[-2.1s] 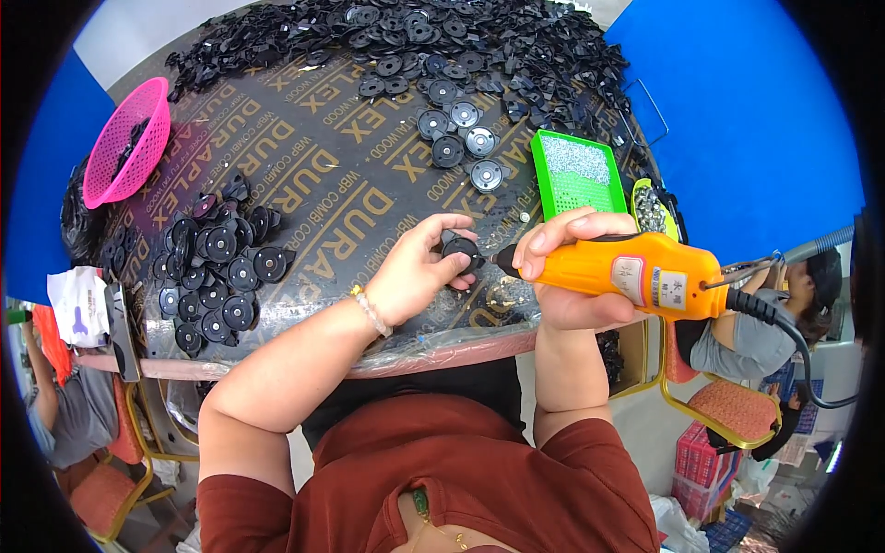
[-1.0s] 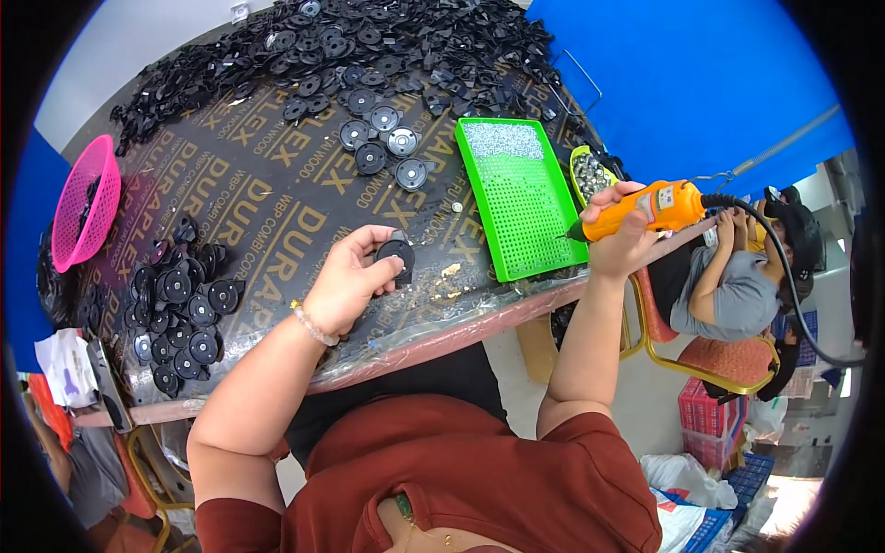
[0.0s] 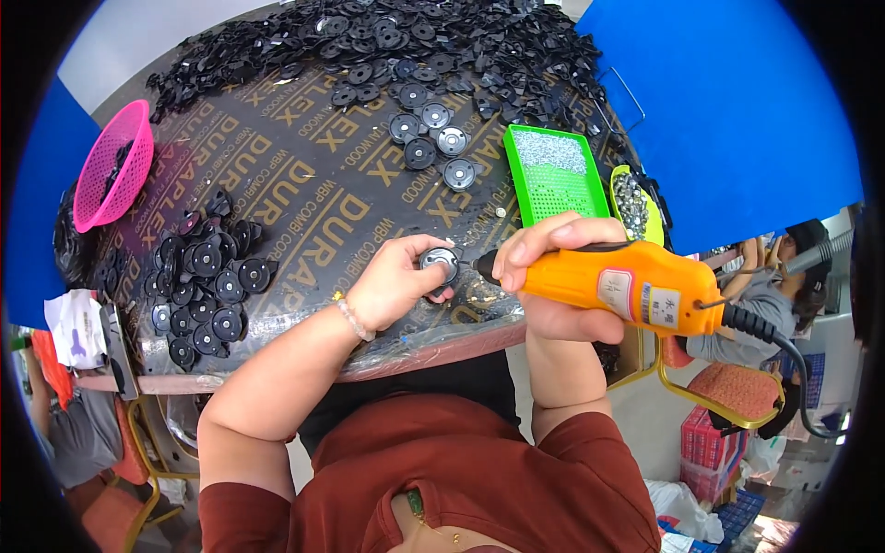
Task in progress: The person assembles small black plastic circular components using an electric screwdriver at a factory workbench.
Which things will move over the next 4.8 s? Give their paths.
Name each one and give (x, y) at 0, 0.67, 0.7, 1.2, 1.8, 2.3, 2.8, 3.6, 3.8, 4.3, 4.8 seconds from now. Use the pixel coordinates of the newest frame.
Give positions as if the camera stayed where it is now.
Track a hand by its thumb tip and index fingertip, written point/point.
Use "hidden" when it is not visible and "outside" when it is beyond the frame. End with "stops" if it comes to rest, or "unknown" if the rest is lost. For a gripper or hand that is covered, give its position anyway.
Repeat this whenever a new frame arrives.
orange electric screwdriver: (613, 281) (586, 275) (583, 275) (674, 244) (684, 238) (666, 302) (605, 271) (598, 282) (600, 278) (603, 280) (650, 267)
black plastic disc: (438, 267) (442, 267) (443, 267) (438, 261) (435, 259) (445, 268) (447, 268) (447, 269) (447, 268) (450, 274) (183, 226)
left hand: (450, 266)/(457, 254) (452, 272)/(461, 264) (451, 273)/(461, 265) (447, 268)/(441, 252) (444, 267)/(454, 243) (452, 275)/(455, 253) (456, 273)/(457, 258) (454, 276)/(458, 260) (454, 275)/(458, 259) (455, 285)/(460, 269) (176, 235)/(168, 218)
right hand: (620, 358)/(568, 233) (591, 345)/(527, 234) (587, 347)/(521, 237) (681, 271)/(644, 205) (684, 240)/(669, 213) (676, 376)/(643, 250) (613, 342)/(554, 225) (595, 355)/(541, 238) (600, 349)/(542, 237) (629, 347)/(561, 242) (679, 312)/(627, 226)

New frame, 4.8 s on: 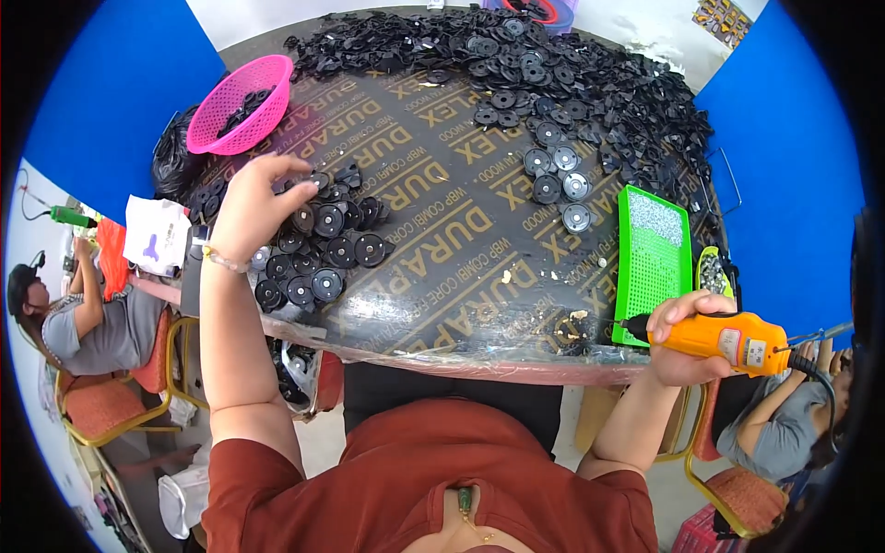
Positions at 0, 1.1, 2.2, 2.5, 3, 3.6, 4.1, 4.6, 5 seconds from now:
orange electric screwdriver: (715, 340) (748, 294) (671, 321) (656, 319) (675, 308) (748, 290) (755, 319) (671, 323) (667, 324)
black plastic disc: (546, 189) (532, 271) (540, 302) (538, 303) (537, 308) (530, 292) (531, 292) stops
left hand: (308, 190)/(302, 172) (534, 277)/(539, 255) (543, 306)/(551, 289) (542, 306)/(550, 292) (539, 312)/(549, 299) (534, 293)/(535, 274) (537, 294)/(551, 277) (540, 301)/(553, 287) (540, 302)/(555, 288)
right hand: (728, 385)/(706, 300) (748, 294)/(740, 272) (668, 383)/(643, 273) (648, 378)/(622, 275) (685, 359)/(635, 267) (746, 289)/(736, 265) (764, 334)/(753, 285) (662, 380)/(641, 277) (662, 384)/(637, 279)

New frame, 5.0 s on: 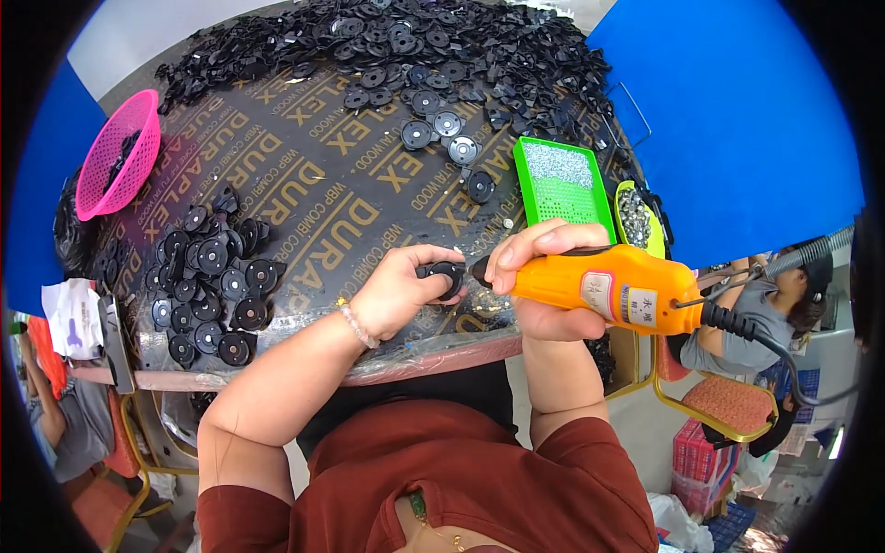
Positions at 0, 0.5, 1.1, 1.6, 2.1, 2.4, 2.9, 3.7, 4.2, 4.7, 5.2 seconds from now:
orange electric screwdriver: (595, 283) (590, 293) (585, 305) (642, 255) (676, 223) (677, 228) (678, 302) (593, 277) (577, 295) (640, 288) (646, 283)
black plastic disc: (444, 278) (444, 278) (442, 281) (444, 290) (434, 267) (431, 261) (441, 268) (444, 270) (444, 270) (314, 237) hidden
left hand: (451, 281)/(464, 262) (452, 278)/(463, 261) (451, 277)/(461, 266) (455, 291)/(467, 276) (438, 267)/(446, 246) (434, 259)/(437, 242) (439, 271)/(446, 249) (444, 272)/(451, 247) (444, 275)/(453, 250) (313, 246)/(311, 208) (273, 181)/(269, 156)

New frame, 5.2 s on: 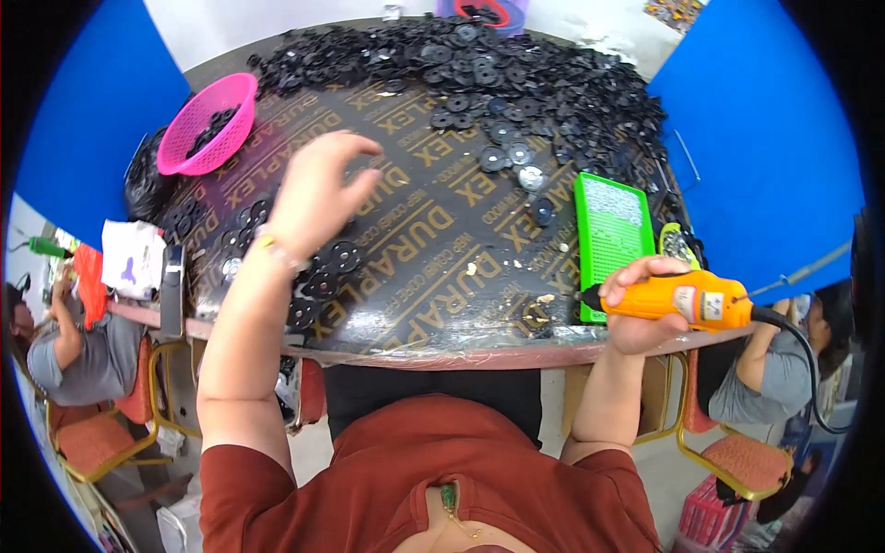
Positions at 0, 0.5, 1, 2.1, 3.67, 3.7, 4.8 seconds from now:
orange electric screwdriver: (673, 300) (718, 307) (711, 251) (717, 301) (693, 260) (703, 257) (723, 277)
black plastic disc: (492, 159) (494, 155) (493, 257) (501, 281) (489, 278) stops
left hand: (373, 173)/(372, 152) (494, 172)/(489, 155) (503, 255)/(501, 238) (504, 279)/(510, 264) (500, 286)/(502, 267) (499, 283)/(499, 264) (501, 279)/(514, 260)
right hand: (688, 332)/(655, 260) (726, 332)/(711, 268) (711, 249)/(701, 231) (736, 339)/(716, 261) (699, 283)/(671, 229) (708, 265)/(687, 227) (733, 284)/(717, 244)

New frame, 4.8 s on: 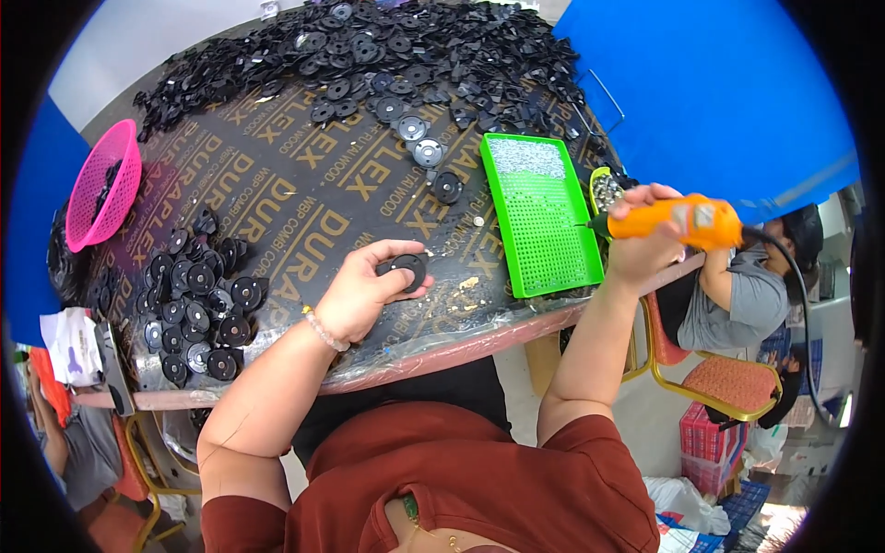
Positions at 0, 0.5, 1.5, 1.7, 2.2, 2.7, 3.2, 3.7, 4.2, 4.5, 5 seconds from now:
orange electric screwdriver: (669, 223) (556, 275) (584, 292) (650, 277) (645, 185) (647, 192) (657, 268) (542, 258) (530, 282) (530, 266) (637, 274)
black plastic disc: (405, 272) (411, 279) (432, 331) (438, 349) (387, 260) (396, 263) (406, 263) (411, 267) (414, 271) (407, 272) hidden
left hand: (411, 274)/(422, 249) (418, 283)/(433, 263) (432, 338)/(450, 329) (441, 359)/(462, 346) (392, 258)/(401, 236) (396, 259)/(391, 247) (408, 269)/(410, 239) (414, 274)/(412, 247) (416, 277)/(416, 252) (413, 280)/(416, 253) (148, 274)/(138, 243)
right hand: (683, 232)/(656, 186) (564, 348)/(500, 232) (623, 356)/(529, 288) (688, 327)/(620, 242) (644, 181)/(628, 166) (646, 189)/(628, 172) (679, 319)/(633, 219) (539, 317)/(477, 220) (523, 340)/(466, 244) (544, 317)/(477, 234) (667, 317)/(618, 232)

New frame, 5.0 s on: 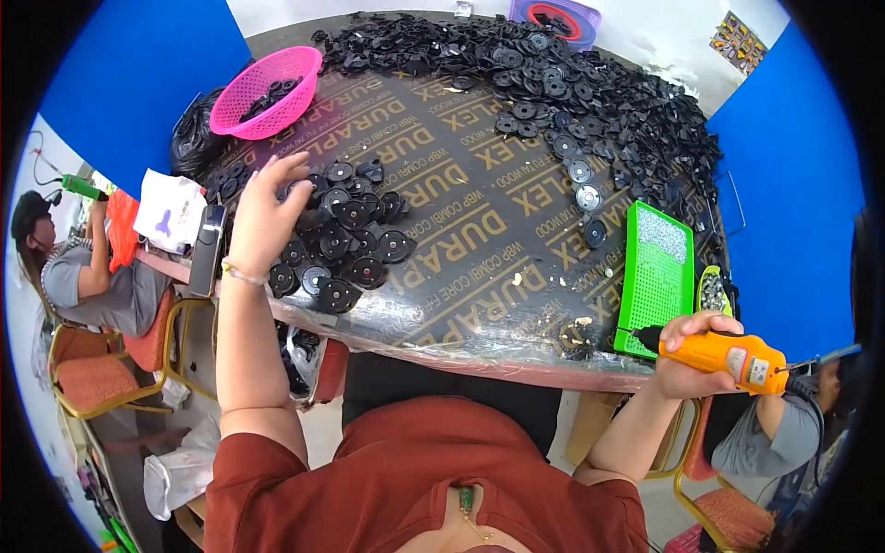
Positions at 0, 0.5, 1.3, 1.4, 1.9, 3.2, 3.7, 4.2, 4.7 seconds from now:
orange electric screwdriver: (720, 357) (704, 360) (757, 320) (751, 304) (744, 296) (672, 316) (655, 333) (742, 286) (742, 300)
black plastic disc: (564, 145) (564, 145) (544, 151) (546, 159) (562, 261) (555, 298) (552, 302) (551, 295) (548, 290)
left hand: (310, 184)/(311, 153) (507, 134)/(506, 118) (535, 156)/(551, 134) (540, 163)/(545, 146) (560, 268)/(565, 243) (557, 308)/(567, 297) (556, 308)/(562, 304) (557, 296)/(558, 280) (553, 293)/(562, 278)
right hand: (730, 399)/(718, 318) (706, 401)/(698, 323) (759, 331)/(751, 291) (752, 309)/(743, 279) (744, 293)/(735, 272) (674, 372)/(655, 274) (641, 380)/(623, 284) (744, 292)/(731, 264) (745, 298)/(735, 277)

